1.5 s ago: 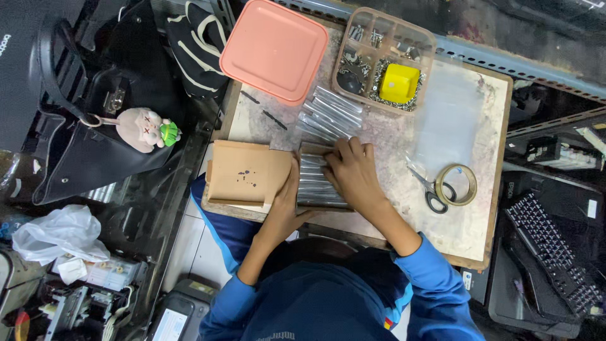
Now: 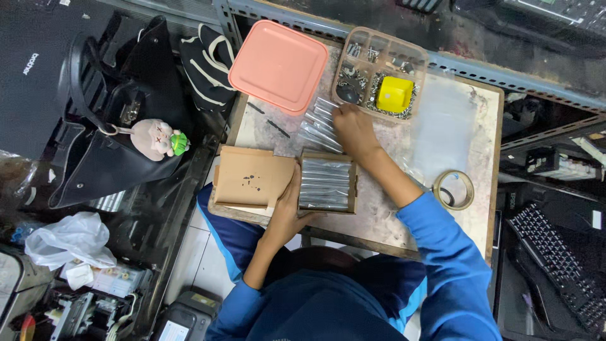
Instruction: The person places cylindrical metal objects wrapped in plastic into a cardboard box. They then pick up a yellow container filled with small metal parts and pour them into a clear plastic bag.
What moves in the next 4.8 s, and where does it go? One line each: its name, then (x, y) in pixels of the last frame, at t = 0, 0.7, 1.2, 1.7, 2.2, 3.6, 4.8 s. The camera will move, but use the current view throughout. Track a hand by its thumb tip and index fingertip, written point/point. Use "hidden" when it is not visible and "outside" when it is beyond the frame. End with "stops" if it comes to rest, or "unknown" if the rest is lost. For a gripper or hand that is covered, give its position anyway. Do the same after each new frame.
plastic-wrapped metal cylinder: (329, 112) (315, 165) hidden hidden hidden hidden hidden
plastic-wrapped metal cylinder: hidden hidden (326, 122) (329, 123) (320, 164) hidden hidden
plastic-wrapped metal cylinder: hidden hidden hidden hidden hidden (334, 117) (323, 182)
right hand: (340, 121)/(339, 117) (331, 171)/(327, 171) (338, 135)/(335, 128) (340, 134)/(340, 125) (337, 173)/(333, 173) (345, 133)/(348, 123) (334, 193)/(335, 182)

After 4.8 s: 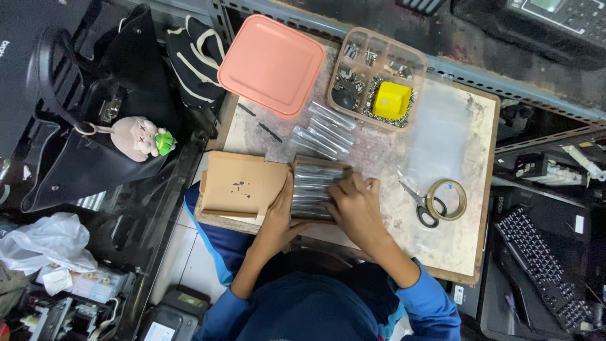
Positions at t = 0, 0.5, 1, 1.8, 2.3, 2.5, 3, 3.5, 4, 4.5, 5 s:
plastic-wrapped metal cylinder: (332, 117) (332, 117) (331, 118) (321, 188) (312, 200) (309, 202) hidden hidden hidden hidden hidden
plastic-wrapped metal cylinder: (313, 147) (313, 147) (313, 147) (313, 147) (313, 147) (313, 147) (310, 149) (311, 149) (310, 208) (305, 209) (306, 204)
right hand: (328, 204)/(330, 193) (357, 137)/(358, 126) (345, 135)/(349, 125) (335, 197)/(345, 197) (327, 211)/(325, 205) (320, 209)/(314, 208) (320, 159)/(323, 147) (315, 154)/(317, 142) (325, 220)/(316, 211) (321, 215)/(311, 210) (319, 213)/(305, 215)

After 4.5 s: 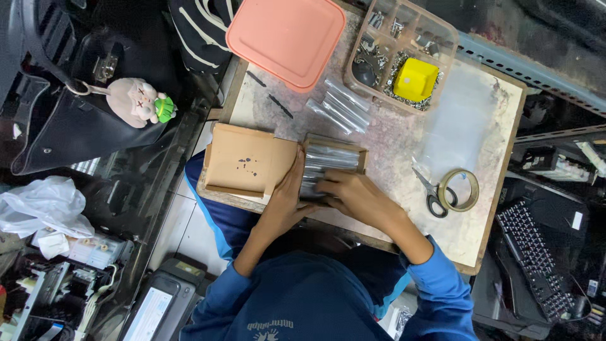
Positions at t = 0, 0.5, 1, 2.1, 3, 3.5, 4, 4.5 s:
plastic-wrapped metal cylinder: (329, 117) (329, 117) (326, 110) (317, 187) hidden hidden hidden hidden
plastic-wrapped metal cylinder: (344, 116) (344, 116) (344, 116) (344, 116) (338, 116) (339, 145) (320, 189) hidden
right hand: (329, 198)/(319, 192) (328, 196)/(313, 197) (334, 126)/(337, 111) (328, 197)/(318, 196) (341, 129)/(339, 114) (353, 161)/(349, 155) (329, 198)/(325, 203) (361, 122)/(354, 114)

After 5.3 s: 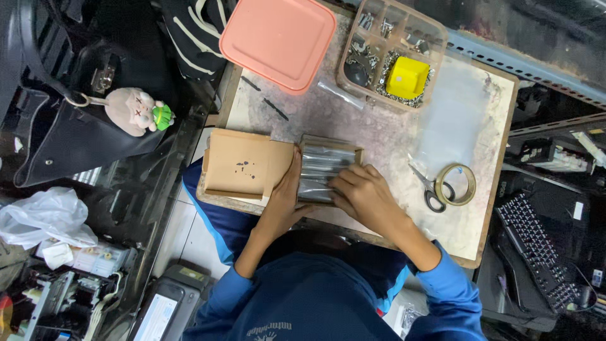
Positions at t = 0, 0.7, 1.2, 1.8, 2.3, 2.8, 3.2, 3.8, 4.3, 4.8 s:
brown cardboard box with hinged lid: (285, 170) (286, 170) (285, 170) (285, 169) (308, 143) (276, 139) (271, 133) (270, 129) (269, 132) (273, 127)
plastic-wrapped metal cylinder: (341, 94) (341, 94) (339, 112) hidden hidden (340, 135) (338, 137) (272, 161) (279, 165) hidden
left hand: (318, 205)/(301, 153) (322, 207)/(303, 153) (322, 206)/(303, 152) (320, 204)/(302, 153) (270, 164)/(283, 152) (283, 212)/(225, 146) (274, 210)/(228, 151) (258, 170)/(232, 132) (297, 208)/(213, 197) (297, 189)/(216, 169)
right hand: (332, 196)/(334, 189) (351, 127)/(341, 120) (353, 124)/(353, 112) (333, 187)/(332, 184) (344, 211)/(352, 191) (301, 211)/(302, 190) (329, 139)/(338, 117) (263, 167)/(281, 157) (271, 172)/(268, 167) (368, 171)/(364, 165)

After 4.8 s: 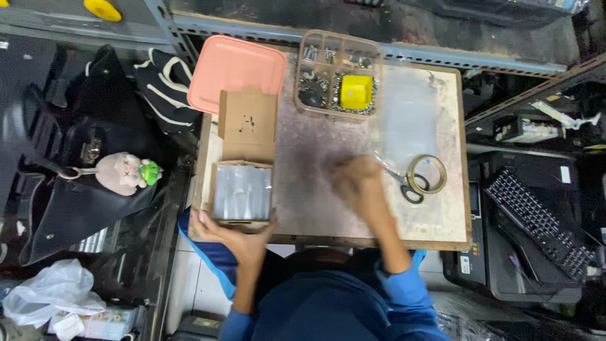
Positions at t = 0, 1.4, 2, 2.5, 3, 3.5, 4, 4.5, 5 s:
brown cardboard box with hinged lid: (246, 161) (234, 150) stops
small yellow plastic cup: (356, 92) (344, 127) (332, 113) (332, 109) (331, 107) (321, 102) (322, 103) (322, 104) (327, 106)
left hand: (278, 211)/(198, 208) (357, 143)/(355, 106) (349, 124)/(320, 90) (344, 118)/(319, 87) (346, 117)/(322, 84) (332, 111)/(306, 85) (335, 112)/(308, 86) (334, 112)/(308, 86) (338, 116)/(312, 88)
right hand: (338, 181)/(333, 176) (369, 88)/(366, 84) (362, 102)/(358, 98) (357, 101)/(354, 101) (347, 101)/(344, 100) (355, 107)/(350, 91) (359, 106)/(354, 98) (359, 96)/(362, 94) (355, 87)/(353, 81)

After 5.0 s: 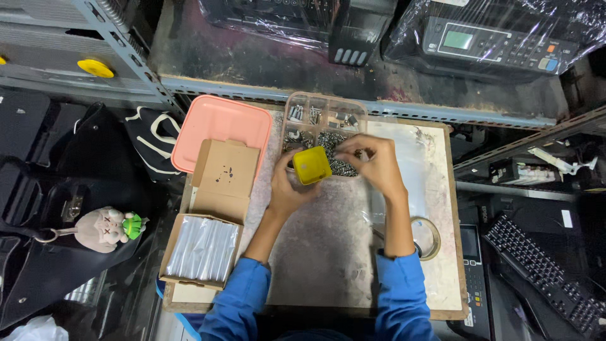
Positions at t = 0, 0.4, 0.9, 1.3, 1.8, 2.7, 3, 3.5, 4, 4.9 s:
right hand: (336, 155)/(333, 150) (352, 156)/(343, 147) (341, 166)/(338, 155) (342, 166)/(339, 162) (343, 165)/(338, 161) (347, 157)/(342, 154) (343, 169)/(341, 164) (339, 154)/(337, 148) (327, 160)/(322, 156) (338, 156)/(336, 153)

